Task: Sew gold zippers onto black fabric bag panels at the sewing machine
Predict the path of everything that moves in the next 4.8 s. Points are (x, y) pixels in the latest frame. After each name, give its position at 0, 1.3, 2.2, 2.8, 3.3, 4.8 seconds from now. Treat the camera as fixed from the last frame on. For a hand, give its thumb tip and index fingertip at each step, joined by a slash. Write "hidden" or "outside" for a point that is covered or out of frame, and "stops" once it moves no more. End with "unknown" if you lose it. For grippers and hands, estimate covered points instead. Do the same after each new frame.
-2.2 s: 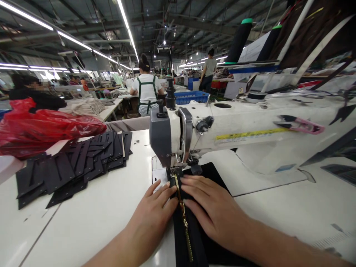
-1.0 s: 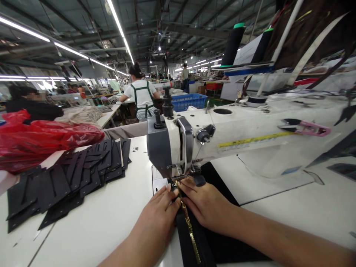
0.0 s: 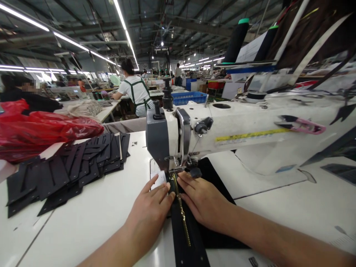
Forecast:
black fabric panel with gold zipper: (202, 205) (201, 198) (204, 195) (201, 192) (198, 183) (196, 184)
left hand: (171, 201)/(177, 197) (172, 196)/(179, 193) (174, 217)/(180, 206) (175, 208)/(180, 199) (172, 196)/(178, 188) (160, 213)/(175, 197)
right hand: (184, 193)/(176, 182) (183, 202)/(175, 184) (192, 221)/(178, 210) (184, 198)/(175, 182) (181, 186)/(173, 178) (186, 210)/(174, 197)

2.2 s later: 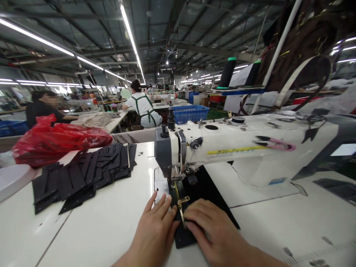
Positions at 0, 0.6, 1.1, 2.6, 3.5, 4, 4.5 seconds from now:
black fabric panel with gold zipper: (201, 200) (199, 198) (197, 190) (195, 190) (197, 183) (195, 183) (194, 181)
left hand: (176, 219)/(181, 210) (176, 210)/(181, 204) (174, 201)/(180, 194) (163, 214)/(177, 201) (169, 204)/(180, 196) (172, 204)/(177, 198) (173, 195)/(177, 194)
right hand: (190, 222)/(179, 212) (185, 203)/(177, 189) (182, 193)/(175, 185) (186, 212)/(176, 202) (184, 198)/(174, 197) (185, 199)/(178, 194) (186, 187)/(177, 189)

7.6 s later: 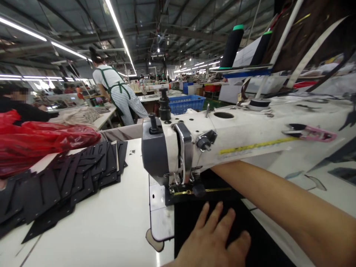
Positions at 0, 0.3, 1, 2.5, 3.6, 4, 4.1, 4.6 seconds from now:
black fabric panel with gold zipper: (214, 206) (220, 221) (213, 218) (213, 217) (210, 213) (207, 211) (207, 209) (209, 207)
left hand: (248, 263)/(249, 244) (171, 215)/(173, 204) (165, 207)/(174, 202) (169, 202)/(172, 200) (164, 197)/(170, 197) stops

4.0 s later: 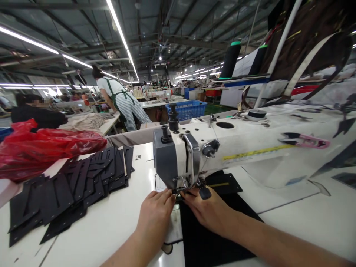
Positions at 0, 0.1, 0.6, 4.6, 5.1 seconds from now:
right hand: (188, 198)/(181, 199) (188, 199)/(180, 199) (186, 201)/(178, 193) outside unknown

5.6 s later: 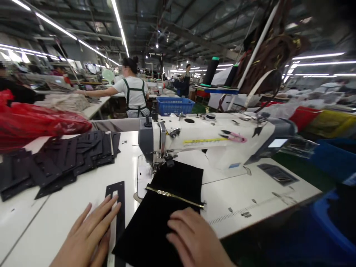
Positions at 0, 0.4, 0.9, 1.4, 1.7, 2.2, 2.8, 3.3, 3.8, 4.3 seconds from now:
black fabric panel with gold zipper: (167, 208) (170, 208) (181, 217) (179, 213) (183, 215) (186, 212) (182, 208) (180, 207) (182, 209) (183, 212)
black slotted zipper frame strip: hidden (113, 221) (113, 221) (113, 221) (113, 221) (113, 221) (113, 221) (113, 221) (113, 237) (121, 228)
right hand: (166, 231)/(163, 224) (181, 203)/(178, 204) (194, 200)/(200, 198) (165, 260)/(162, 247) (183, 180)/(187, 179) (189, 176)/(192, 178) (170, 203)/(161, 189) unknown

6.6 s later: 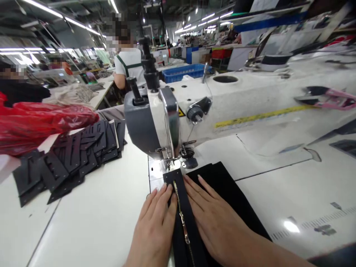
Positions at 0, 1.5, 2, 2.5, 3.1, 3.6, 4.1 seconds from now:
black fabric panel with gold zipper: (214, 219) (204, 195) (204, 199) (204, 199) (204, 197) (208, 199) (214, 203)
black slotted zipper frame strip: (182, 222) (180, 201) (183, 205) stops
left hand: (168, 216)/(180, 198) (172, 190)/(177, 175) (171, 190)/(178, 176) (172, 189)/(177, 177) (171, 187)/(177, 175) (167, 184)/(177, 172) (169, 194)/(177, 188)
right hand: (193, 213)/(173, 194) (191, 191)/(170, 171) (193, 192)/(171, 172) (193, 192)/(172, 172) (187, 190)/(171, 174) (195, 212)/(179, 198) (196, 255)/(180, 248)

